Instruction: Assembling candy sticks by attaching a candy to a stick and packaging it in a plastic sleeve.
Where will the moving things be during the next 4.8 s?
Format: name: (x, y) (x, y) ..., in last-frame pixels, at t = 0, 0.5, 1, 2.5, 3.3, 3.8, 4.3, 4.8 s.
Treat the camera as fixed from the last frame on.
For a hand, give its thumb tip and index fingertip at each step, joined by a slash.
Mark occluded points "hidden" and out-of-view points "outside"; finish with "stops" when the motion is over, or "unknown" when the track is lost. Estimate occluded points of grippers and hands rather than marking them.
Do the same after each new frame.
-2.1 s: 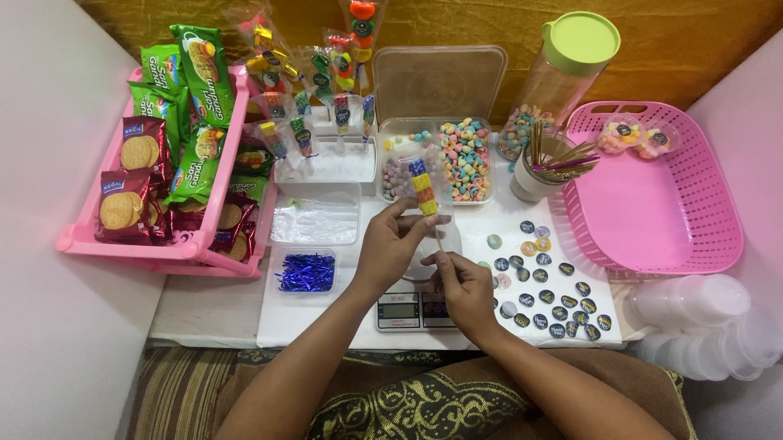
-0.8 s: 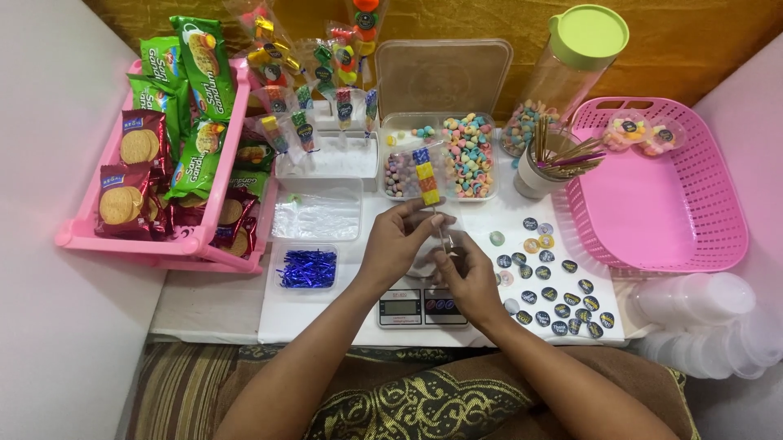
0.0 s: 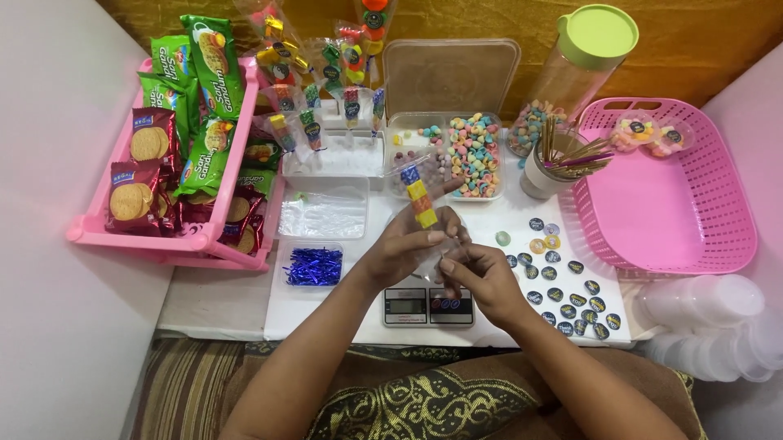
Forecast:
colorful candy stick in clear sleeve: (422, 205) (425, 214) (440, 236) (460, 221) (454, 202) (445, 196) (443, 197) (454, 208)
left hand: (441, 237)/(457, 181) (426, 250)/(447, 212) (444, 270)/(451, 245) (465, 239)/(459, 219) (459, 229)/(454, 205) (452, 221)/(429, 192) (448, 226)/(430, 191) (454, 238)/(436, 199)
right hand: (443, 262)/(439, 274) (447, 274)/(445, 287) (464, 274)/(441, 262) (457, 252)/(461, 229) (460, 242)/(463, 209) (464, 251)/(488, 215) (478, 246)/(499, 202) (458, 258)/(467, 215)

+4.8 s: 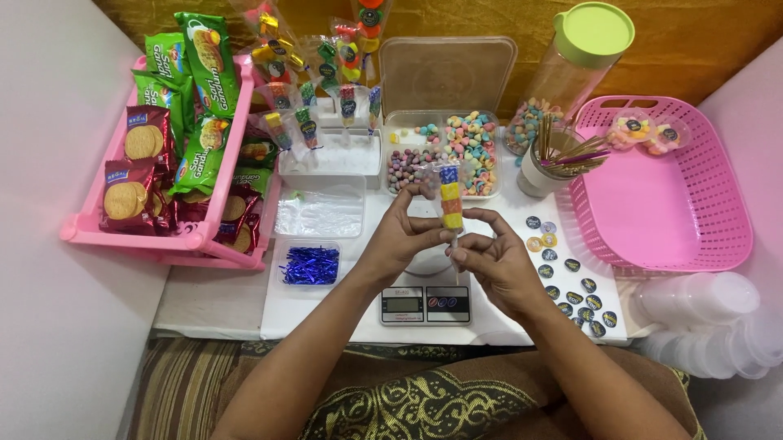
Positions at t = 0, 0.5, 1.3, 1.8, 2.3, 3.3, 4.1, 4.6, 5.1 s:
blue metallic twist tie: hidden hidden hidden hidden hidden hidden hidden (376, 262) (302, 256)
left hand: (451, 236)/(433, 197) (459, 235)/(445, 210) (439, 239)/(446, 210) (309, 267)/(319, 239) (283, 272)/(305, 258) (295, 271)/(303, 258) (294, 273)/(306, 262) (378, 265)/(387, 257) (303, 268)/(311, 250)
right hand: (455, 256)/(465, 213) (455, 251)/(473, 190) (458, 252)/(464, 196) (454, 253)/(461, 197) (453, 254)/(460, 198) (451, 254)/(458, 200) (452, 254)/(458, 200) (445, 260)/(449, 207) (440, 264)/(442, 214)

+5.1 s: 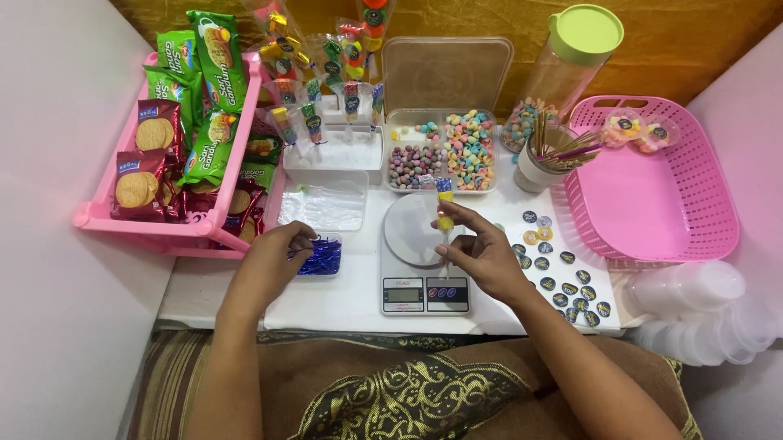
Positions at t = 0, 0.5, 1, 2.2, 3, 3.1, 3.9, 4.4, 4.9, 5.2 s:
blue metallic twist tie: (307, 244) (304, 247) (385, 240) (303, 247) (309, 248) (310, 247) (341, 249) (433, 249) (448, 240) (450, 238)
left hand: (308, 256)/(315, 239) (298, 253)/(306, 243) (378, 242)/(384, 233) (299, 257)/(304, 245) (309, 257)/(312, 253) (306, 254)/(310, 248) (336, 249)/(342, 243) (434, 251)/(432, 241) (446, 237)/(421, 211) (447, 238)/(422, 215)

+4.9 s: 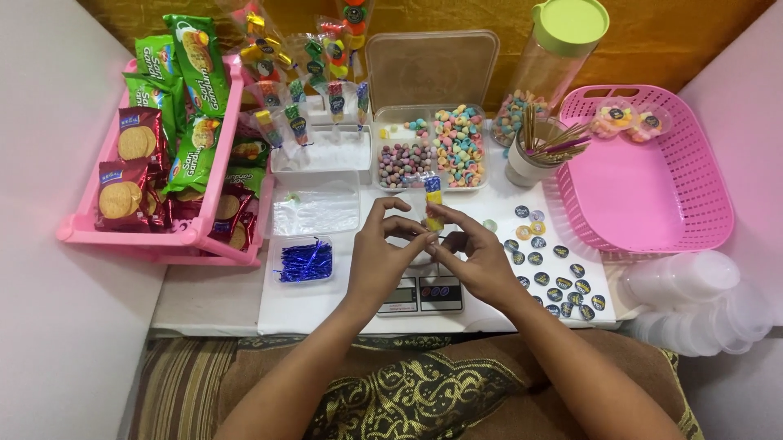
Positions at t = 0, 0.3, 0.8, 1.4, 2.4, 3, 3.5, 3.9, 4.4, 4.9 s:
colorful candy stick in clear sleeve: (434, 210) (435, 210) (425, 212) (424, 211) (432, 216) (436, 223) (439, 236) (442, 225) (432, 216) (438, 218)
left hand: (435, 237)/(409, 211) (436, 237)/(410, 214) (425, 237)/(404, 214) (430, 232)/(404, 218) (432, 233)/(404, 210) (430, 238)/(427, 231) (431, 246)/(436, 239) (433, 242)/(437, 231) (426, 240)/(429, 232) (429, 241)/(435, 237)
right hand: (429, 251)/(431, 203) (429, 252)/(428, 205) (429, 249)/(439, 200) (430, 243)/(437, 227) (426, 248)/(429, 230) (424, 251)/(423, 232) (424, 250)/(429, 230) (424, 247)/(429, 227) (430, 244)/(431, 232) (438, 235)/(437, 227)

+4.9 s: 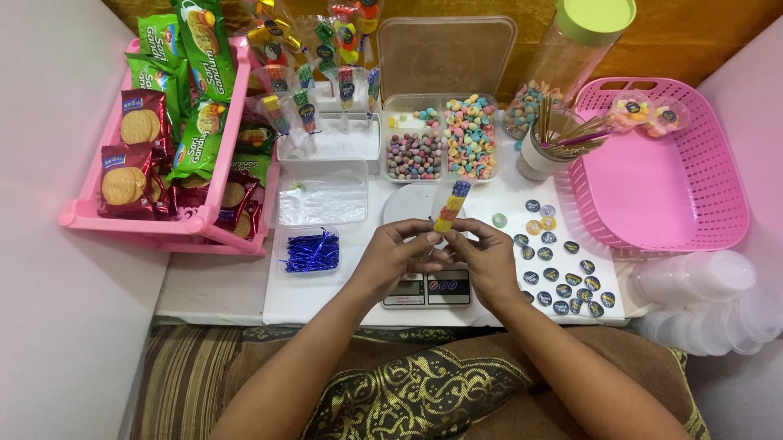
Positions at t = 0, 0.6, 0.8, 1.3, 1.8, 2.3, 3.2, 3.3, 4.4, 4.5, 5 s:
colorful candy stick in clear sleeve: (449, 213) (449, 212) (449, 211) (451, 210) (446, 212) (454, 206) (454, 209) (454, 211) (472, 201) (472, 201) (464, 204)
blue metallic twist tie: hidden hidden hidden hidden (436, 233) (435, 225) (439, 229) (440, 230) (460, 224) (461, 225) (453, 228)
left hand: (440, 236)/(445, 231) (436, 234)/(444, 232) (436, 233)/(445, 231) (439, 233)/(443, 226) (427, 224)/(434, 229) (423, 222)/(434, 223) (437, 231)/(426, 215) (439, 233)/(428, 218) (452, 248)/(457, 237) (447, 244)/(458, 230) (442, 231)/(445, 223)
right hand: (448, 230)/(446, 222) (451, 232)/(449, 225) (449, 233)/(447, 225) (452, 231)/(451, 229) (450, 225)/(438, 232) (458, 218)/(447, 228) (446, 234)/(439, 220) (447, 235)/(439, 222) (467, 222)/(457, 216) (469, 222)/(456, 217) (458, 226)/(450, 221)

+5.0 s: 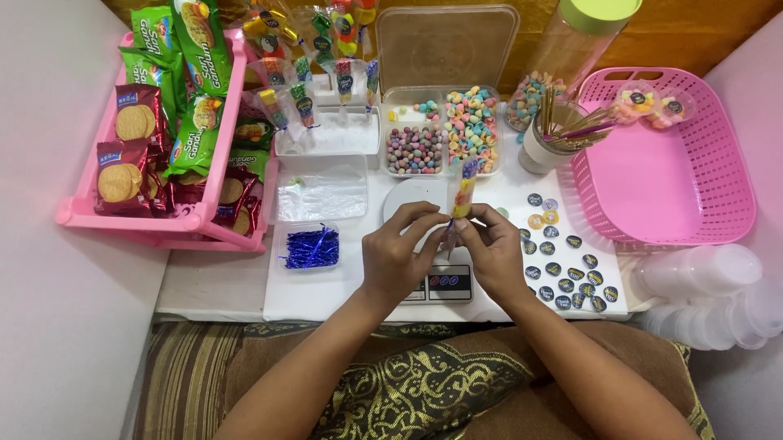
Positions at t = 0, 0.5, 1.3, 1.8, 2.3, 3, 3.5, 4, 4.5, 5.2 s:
colorful candy stick in clear sleeve: (464, 198) (450, 207) (457, 201) (457, 199) (451, 192) (452, 198) (445, 203) (432, 206) (390, 185) (392, 186)
blue metallic twist tie: (453, 222) (443, 229) (449, 223) (449, 223) (445, 218) (447, 223) (443, 228) (438, 229) (395, 208) (395, 208)
left hand: (442, 226)/(445, 218) (438, 221)/(448, 228) (434, 221)/(443, 222) (443, 223)/(439, 223) (430, 219)/(439, 225) (443, 224)/(436, 222) (433, 221)/(439, 234) (437, 223)/(430, 197) (392, 191)/(388, 175) (394, 193)/(389, 176)
right hand: (458, 221)/(450, 215) (445, 227)/(441, 223) (457, 226)/(449, 221) (455, 225)/(450, 219) (454, 219)/(443, 217) (453, 223)/(446, 219) (447, 228)/(441, 226) (435, 233)/(435, 227) (438, 282)/(449, 282) (441, 277)/(450, 280)

